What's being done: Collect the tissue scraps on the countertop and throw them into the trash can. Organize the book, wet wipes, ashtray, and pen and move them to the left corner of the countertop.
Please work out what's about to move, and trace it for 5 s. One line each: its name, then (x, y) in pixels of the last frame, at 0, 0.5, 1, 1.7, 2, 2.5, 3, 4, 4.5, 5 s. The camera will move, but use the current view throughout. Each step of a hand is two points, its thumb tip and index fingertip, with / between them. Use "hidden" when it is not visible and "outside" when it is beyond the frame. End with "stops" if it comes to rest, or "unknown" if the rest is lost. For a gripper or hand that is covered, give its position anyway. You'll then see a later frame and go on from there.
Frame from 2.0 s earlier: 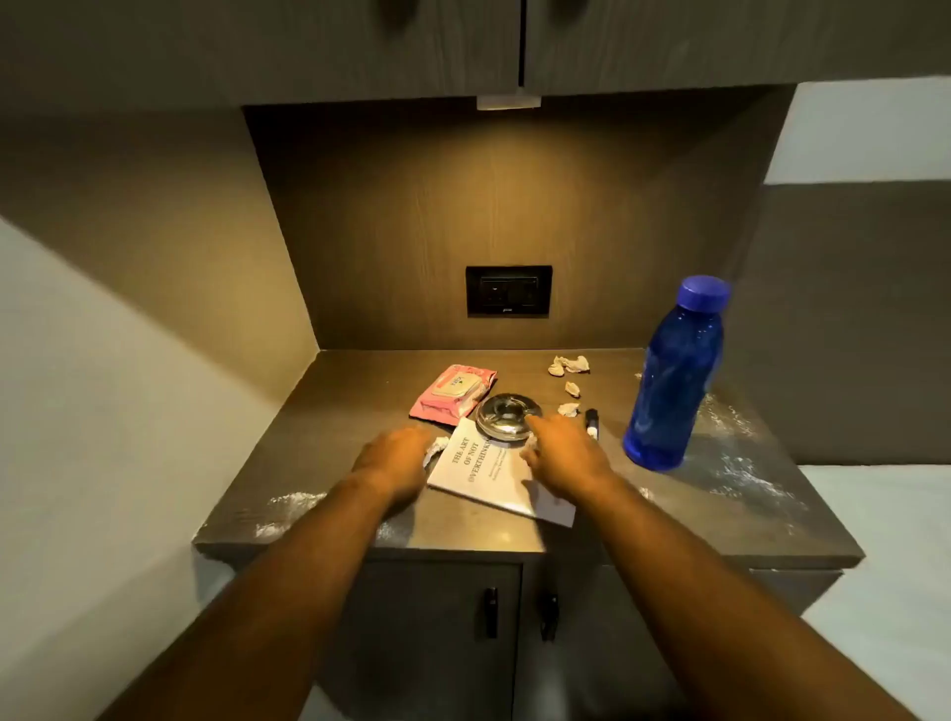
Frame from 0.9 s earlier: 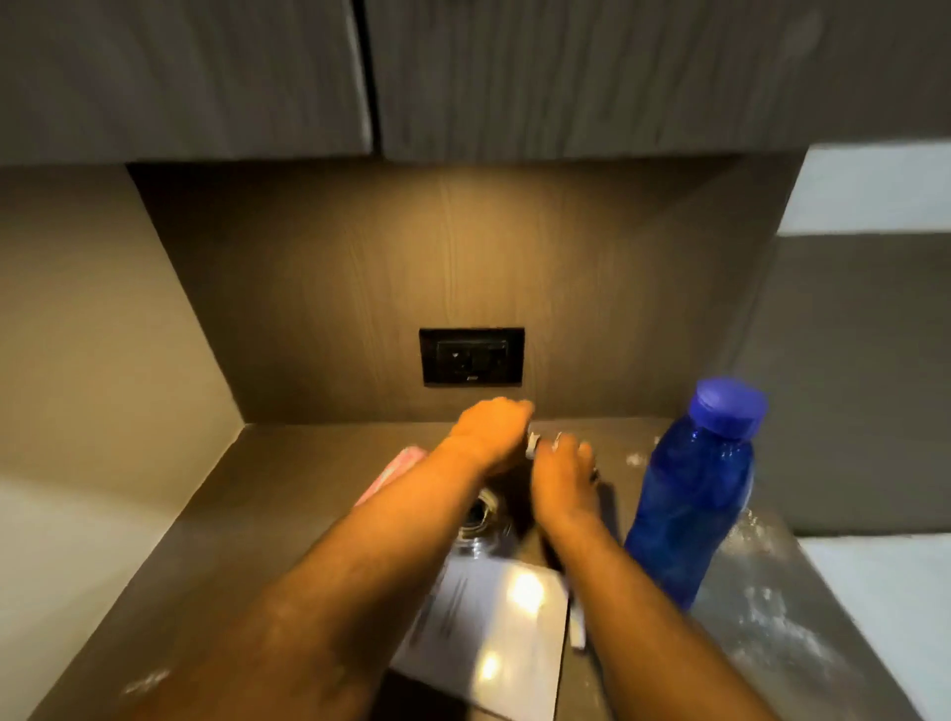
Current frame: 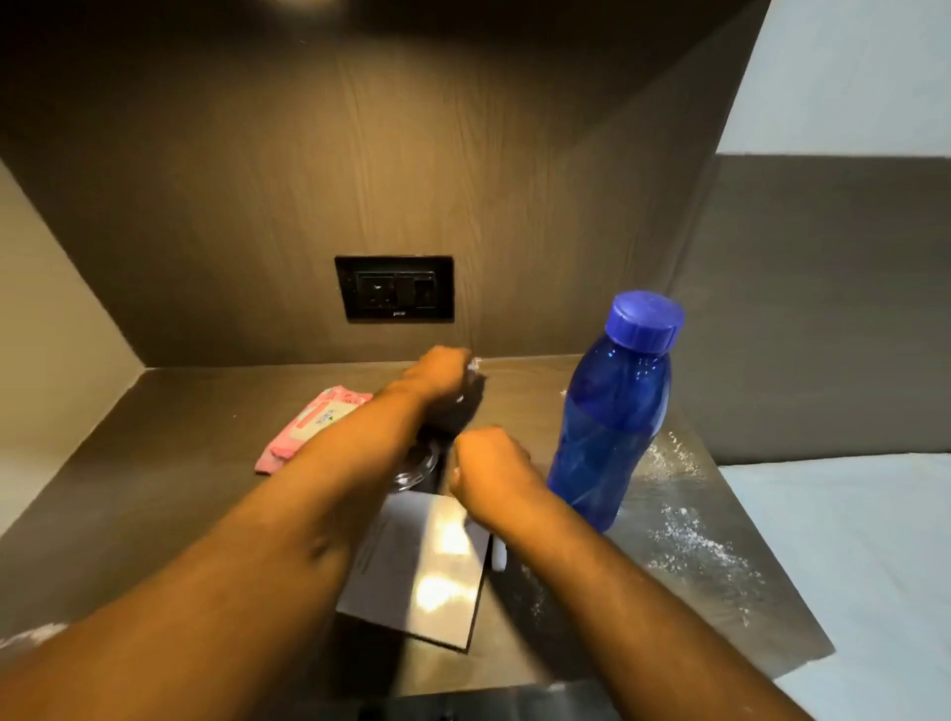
crumpled white tissue scraps: (474, 364) (361, 580) outside outside outside outside hidden hidden hidden hidden
small white tissue scraps: hidden (536, 612) outside outside outside hidden hidden hidden hidden hidden
white paperback book: (419, 565) (419, 565) (419, 565) (419, 565) (419, 565) (419, 565) (419, 565) (380, 576) (293, 594) (13, 494)
left hand: (478, 374)/(464, 379) (366, 561)/(371, 599) outside outside outside outside outside (332, 583)/(309, 552) (307, 621)/(277, 570) (60, 544)/(65, 489)
right hand: (461, 468)/(461, 473) (493, 599)/(485, 617) outside outside outside outside outside (407, 545)/(437, 531) (346, 546)/(367, 560) (109, 479)/(133, 479)

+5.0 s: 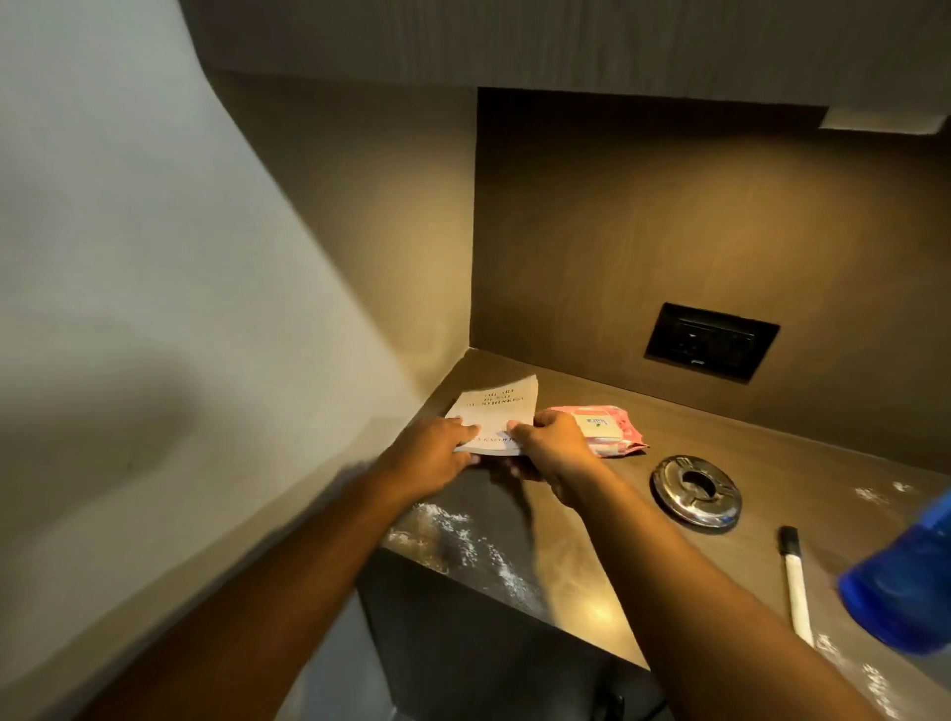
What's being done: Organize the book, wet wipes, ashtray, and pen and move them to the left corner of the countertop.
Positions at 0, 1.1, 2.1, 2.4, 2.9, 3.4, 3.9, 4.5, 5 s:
white paperback book: (492, 416) (475, 379) (482, 391) stops
pink wet wipes pack: (599, 430) (576, 423) (474, 366) (481, 365) (470, 381) stops
round steel ashtray: (695, 492) (695, 492) (695, 492) (695, 492) (689, 486) (569, 404) (471, 355) stops
white pen with black cap: (795, 584) (795, 584) (795, 584) (795, 584) (795, 584) (795, 584) (795, 584) (785, 571) (776, 560)
left hand: (478, 456)/(475, 421) (487, 408)/(497, 397) (448, 382)/(453, 383) (465, 390)/(460, 371) (644, 455)/(645, 449) (551, 399)/(548, 381) (456, 361)/(463, 350) (607, 461)/(606, 457) (763, 594)/(757, 592)
right hand: (511, 425)/(515, 430) (548, 422)/(586, 406) (462, 402)/(455, 397) (471, 400)/(481, 388) (730, 489)/(741, 505) (589, 424)/(586, 421) (485, 376)/(477, 365) (699, 456)/(708, 463) (773, 562)/(788, 572)

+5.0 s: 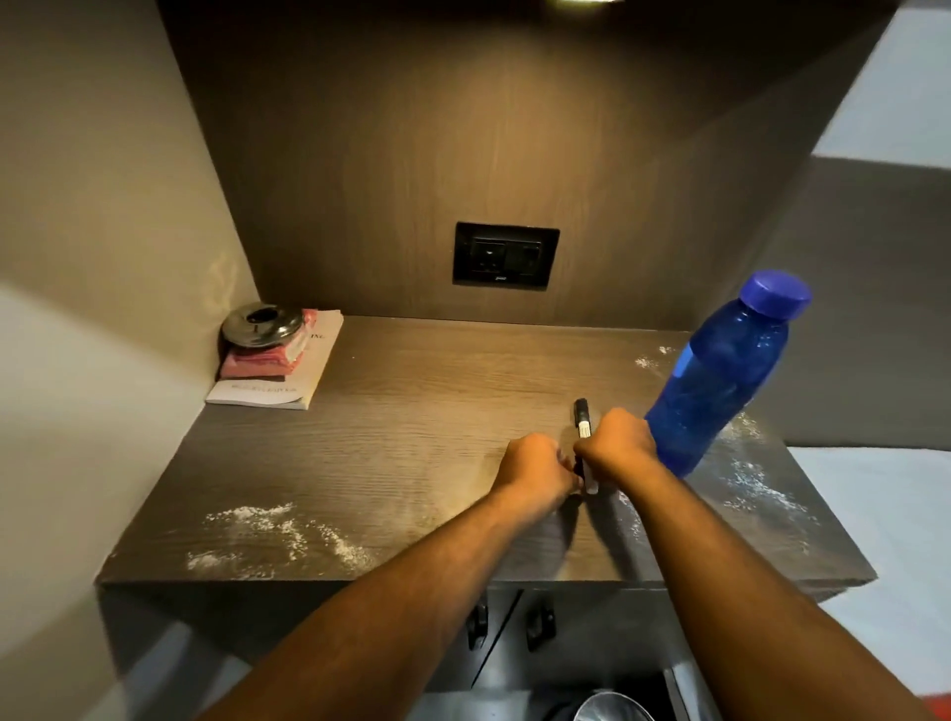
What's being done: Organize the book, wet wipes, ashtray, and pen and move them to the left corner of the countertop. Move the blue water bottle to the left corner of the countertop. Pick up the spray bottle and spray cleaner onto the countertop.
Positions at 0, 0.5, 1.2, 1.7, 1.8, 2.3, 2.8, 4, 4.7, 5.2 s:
white pen with black cap: (585, 443) (339, 356) (308, 354) stops
blue water bottle: (722, 375) (722, 375) (722, 375) (719, 378) (719, 377) (616, 329) (242, 323) (187, 383) stops
left hand: (578, 477)/(573, 477) (333, 390)/(342, 394) (344, 380)/(335, 365) (738, 458)/(690, 377) (749, 453)/(702, 376) (640, 399)/(599, 343) (301, 376)/(248, 337) (465, 484)/(413, 436) outside outside
right hand: (584, 446)/(594, 450) (333, 369)/(329, 371) (391, 352)/(391, 351) (782, 263)/(845, 232) (737, 314)/(838, 266) (577, 317)/(635, 277) (171, 316)/(235, 247) (562, 434)/(597, 377) outside outside

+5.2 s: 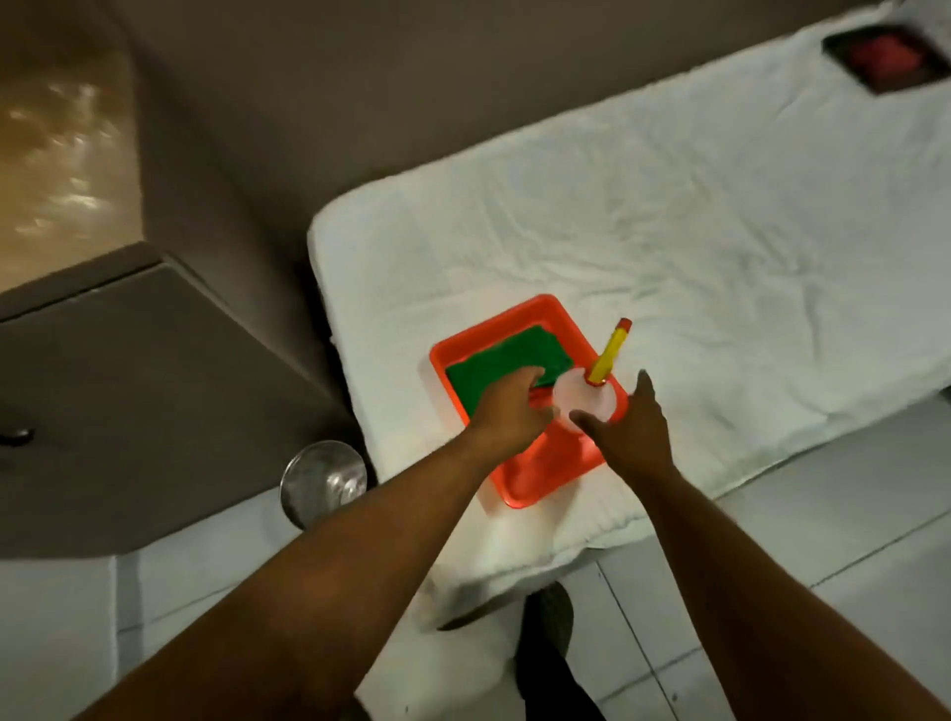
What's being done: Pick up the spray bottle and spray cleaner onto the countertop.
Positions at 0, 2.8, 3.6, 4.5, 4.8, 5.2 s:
spray bottle with yellow nozzle: (587, 392) hidden outside (218, 357) (471, 364) (523, 390)

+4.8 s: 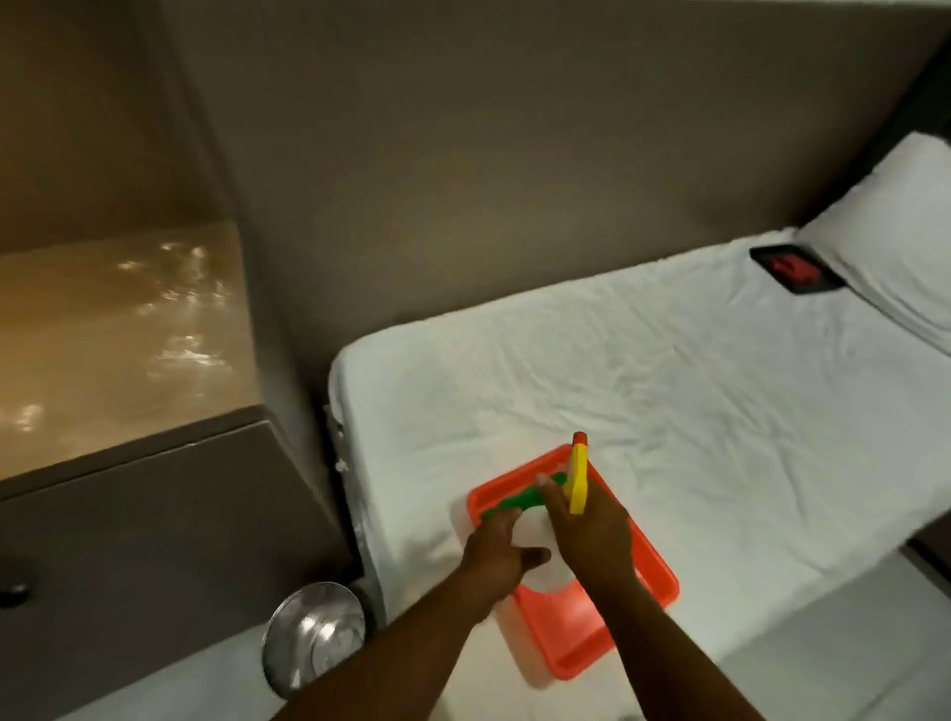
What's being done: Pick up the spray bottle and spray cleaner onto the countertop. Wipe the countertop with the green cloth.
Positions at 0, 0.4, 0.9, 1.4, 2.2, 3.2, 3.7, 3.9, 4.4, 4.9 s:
spray bottle with yellow nozzle: (551, 532) (581, 551) (609, 569) (609, 569) hidden hidden hidden hidden hidden hidden
green cloth: (523, 500) (523, 500) (559, 509) (553, 509) outside (86, 412) (204, 326) (49, 361) (215, 261) (135, 288)

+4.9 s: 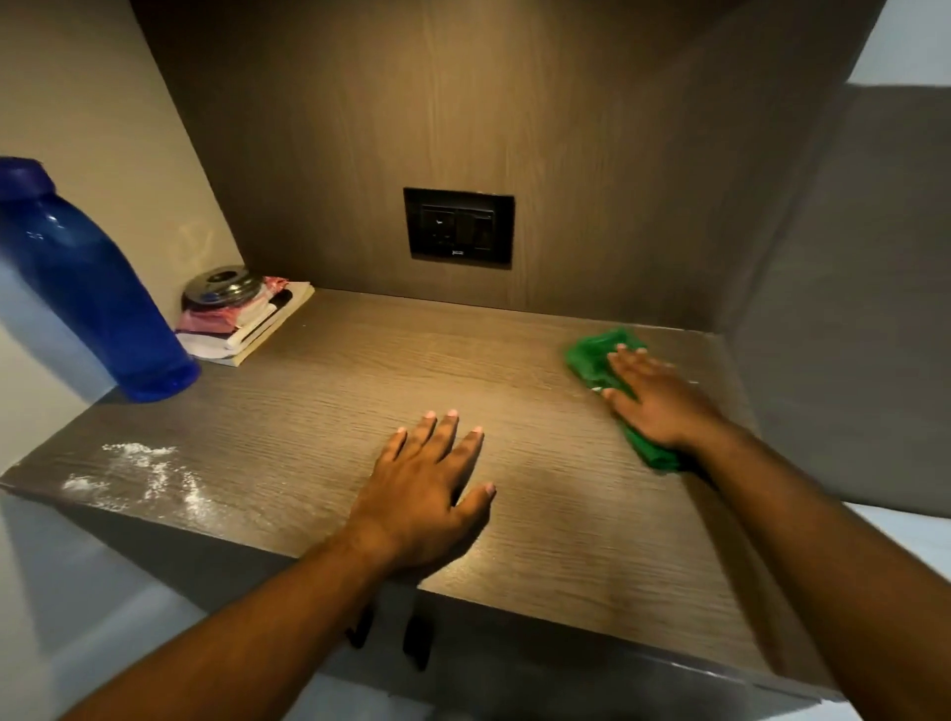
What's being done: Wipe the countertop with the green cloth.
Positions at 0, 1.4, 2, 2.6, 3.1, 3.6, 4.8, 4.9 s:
green cloth: (632, 395) (518, 374) (581, 462) (560, 533) (567, 530) (283, 473) (69, 452) (71, 454)
left hand: (490, 483)/(480, 419) (490, 478)/(478, 416) (489, 480)/(476, 420) (490, 481)/(474, 422) (632, 545)/(596, 463) (317, 470)/(323, 416) (74, 463)/(95, 412) (75, 449)/(90, 409)
right hand: (602, 389)/(613, 352) (492, 376)/(493, 343) (548, 474)/(558, 419) (505, 524)/(545, 473) (692, 555)/(698, 534) (440, 466)/(476, 442) (379, 451)/(434, 424) (381, 451)/(433, 423)

